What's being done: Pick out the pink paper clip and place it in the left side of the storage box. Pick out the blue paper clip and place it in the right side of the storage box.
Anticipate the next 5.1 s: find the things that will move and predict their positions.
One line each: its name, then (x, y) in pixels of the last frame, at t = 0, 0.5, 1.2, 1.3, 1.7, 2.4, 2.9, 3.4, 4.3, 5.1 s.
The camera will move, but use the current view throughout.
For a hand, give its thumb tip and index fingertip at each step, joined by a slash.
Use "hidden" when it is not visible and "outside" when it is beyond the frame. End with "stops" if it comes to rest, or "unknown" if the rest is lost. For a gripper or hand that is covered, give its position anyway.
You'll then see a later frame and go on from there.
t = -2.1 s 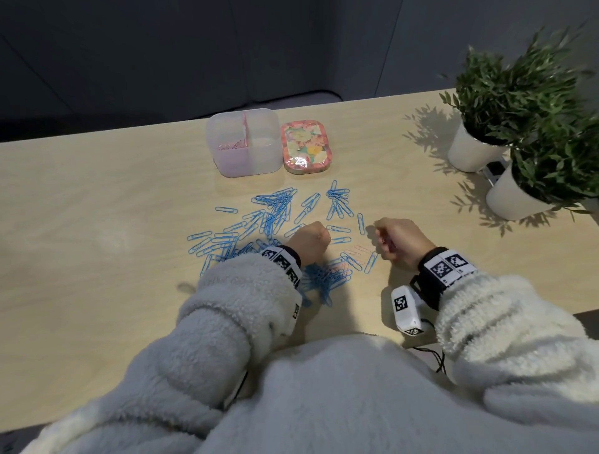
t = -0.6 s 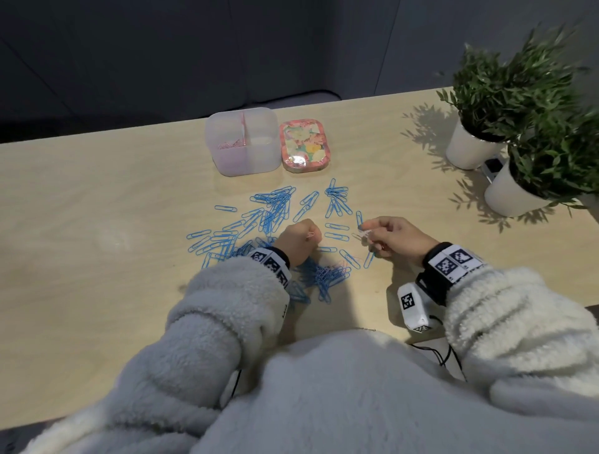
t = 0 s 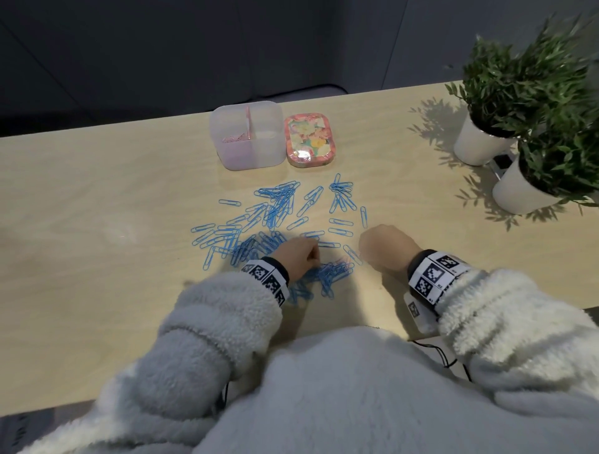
bunch of pink paper clips: (380, 231) (383, 234) (376, 232) (375, 232) (371, 231) (356, 200) (344, 176) (270, 98) hidden (232, 139)
left hand: (317, 259)/(314, 259) (315, 258)/(313, 254) (306, 242)/(312, 243) (311, 246)/(315, 248) (315, 265)/(310, 263) (285, 232)/(281, 239) (314, 265)/(315, 264) (295, 257)/(291, 259) (229, 150)/(229, 155) (207, 185)/(207, 180)
right hand: (364, 257)/(365, 257) (379, 226)/(370, 226) (347, 264)/(348, 263) (350, 263)/(356, 264) (376, 233)/(372, 232) (352, 239)/(359, 243) (332, 169)/(337, 172) (264, 97)/(267, 94) (273, 126)/(262, 129) (252, 199)/(252, 198)

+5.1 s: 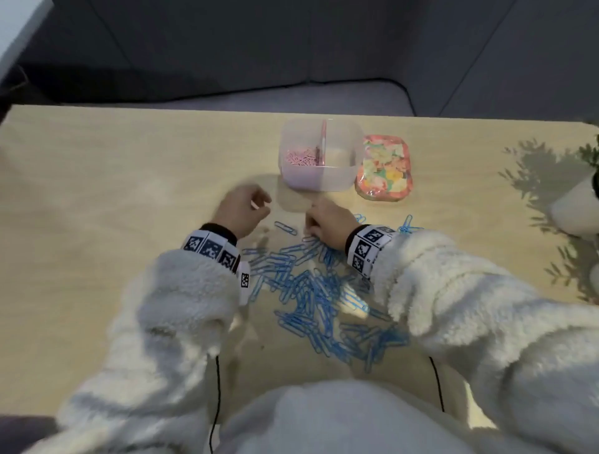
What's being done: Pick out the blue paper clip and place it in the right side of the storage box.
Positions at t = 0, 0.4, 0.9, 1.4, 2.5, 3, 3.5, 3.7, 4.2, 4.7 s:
bunch of blue paper clips: hidden hidden hidden hidden hidden hidden hidden hidden (387, 234) (372, 251)
left hand: (267, 207)/(267, 201) (254, 283)/(247, 255) (275, 271)/(272, 255) (292, 269)/(292, 250) (338, 229)/(340, 223) (336, 221)/(332, 217) (307, 148)/(307, 151) (353, 244)/(351, 234) (333, 245)/(338, 231) (341, 250)/(344, 241)
right hand: (310, 227)/(309, 225) (315, 141)/(308, 142) (296, 261)/(284, 253) (345, 236)/(341, 233) (382, 226)/(376, 228) (372, 235)/(362, 233) (439, 246)/(439, 251) (433, 284)/(445, 274) (417, 234)/(418, 231) (364, 259)/(363, 246)

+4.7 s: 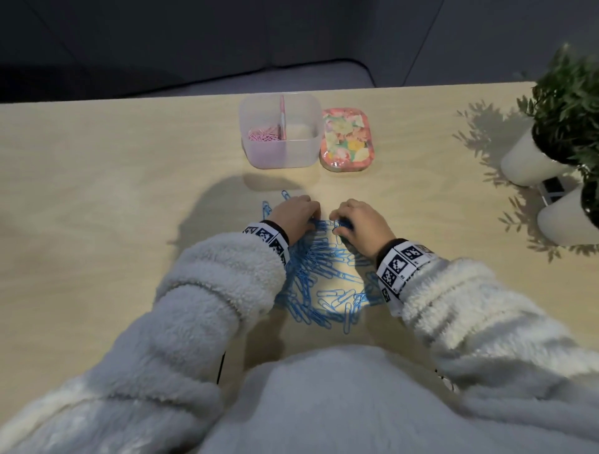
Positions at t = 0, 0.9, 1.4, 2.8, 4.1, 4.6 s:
bunch of blue paper clips: (342, 224) (306, 127) hidden (296, 135) hidden hidden
bunch of blue paper clips: hidden hidden hidden (323, 200) (296, 136) (296, 136)
left hand: (311, 225)/(313, 217) (283, 153)/(288, 148) (311, 127)/(314, 138) (289, 228)/(292, 224) (251, 227)/(242, 217) (259, 265)/(252, 246)
right hand: (334, 232)/(332, 220) (303, 111)/(301, 107) (359, 161)/(350, 162) (329, 207)/(332, 204) (284, 209)/(279, 202) (276, 253)/(268, 236)

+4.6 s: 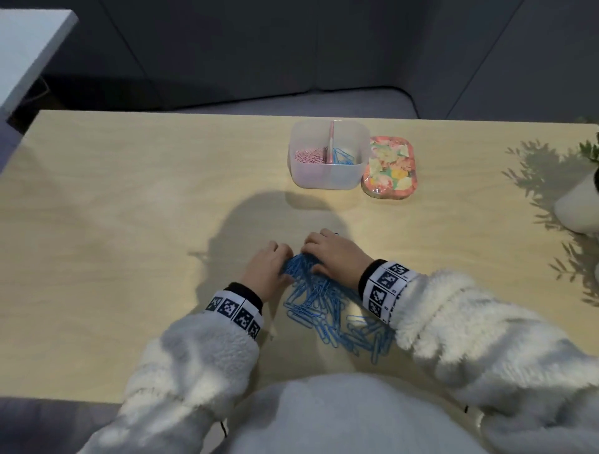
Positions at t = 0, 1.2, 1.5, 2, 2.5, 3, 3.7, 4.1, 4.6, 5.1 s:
bunch of blue paper clips: (303, 262) (346, 157) hidden hidden hidden hidden hidden hidden hidden hidden
bunch of blue paper clips: hidden hidden hidden hidden (378, 277) (377, 260) (346, 156) hidden hidden hidden
bunch of blue paper clips: hidden hidden hidden hidden hidden (352, 262) (341, 224) (355, 135) hidden hidden
left hand: (293, 278)/(288, 257) (337, 172)/(340, 166) (348, 153)/(342, 140) (351, 262)/(347, 237) (359, 274)/(355, 247) (344, 257)/(349, 253) (351, 209)/(352, 208) (351, 132)/(355, 127) (344, 215)/(346, 212) (343, 269)/(340, 252)
right hand: (311, 267)/(304, 250) (371, 143)/(360, 141) (404, 182)/(394, 182) (400, 322)/(417, 292) (373, 293)/(385, 256) (378, 266)/(373, 266) (349, 148)/(351, 140) (408, 177)/(396, 172) (395, 342)/(393, 287) (366, 282)/(372, 245)

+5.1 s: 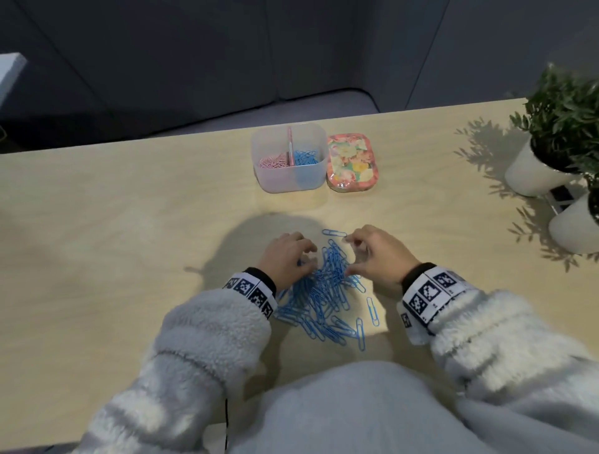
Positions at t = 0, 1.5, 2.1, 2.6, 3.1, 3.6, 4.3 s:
bunch of blue paper clips: hidden hidden hidden hidden (311, 251) (309, 262) (307, 150)
bunch of blue paper clips: hidden hidden hidden hidden hidden (296, 265) (297, 204)
left hand: (320, 264)/(315, 249) (298, 161)/(303, 158) (298, 175)/(303, 177) (280, 265)/(281, 257) (289, 272)/(285, 257) (292, 261)/(294, 256) (295, 194)/(296, 189)
right hand: (343, 273)/(344, 237) (318, 140)/(312, 137) (368, 210)/(356, 212) (350, 219)/(347, 210) (311, 252)/(311, 235) (317, 260)/(315, 255) (309, 139)/(310, 138)

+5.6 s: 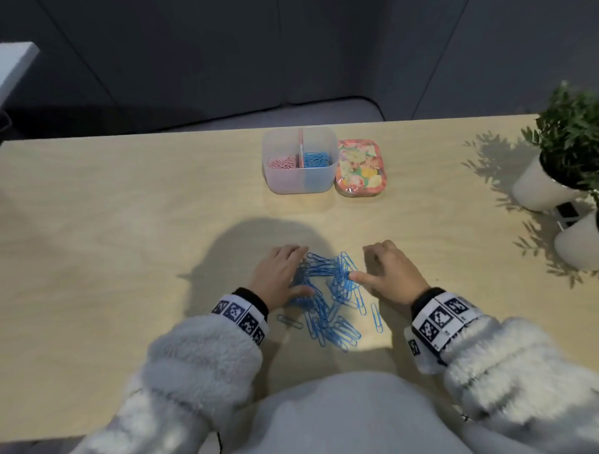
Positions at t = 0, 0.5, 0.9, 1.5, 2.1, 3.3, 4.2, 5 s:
bunch of blue paper clips: (343, 279) (333, 265) (347, 234) (320, 146) hidden hidden hidden hidden
left hand: (317, 288)/(306, 244) (318, 264)/(318, 257) (312, 258)/(313, 254) (312, 188)/(314, 188) (331, 200)/(332, 194) (319, 253)/(317, 251) (312, 148)/(315, 156) (349, 297)/(352, 275)
right hand: (348, 277)/(364, 253) (341, 268)/(332, 261) (348, 229)/(341, 231) (323, 137)/(317, 138) (378, 254)/(387, 249) (349, 267)/(341, 265) (352, 182)/(347, 189) (362, 304)/(364, 281)

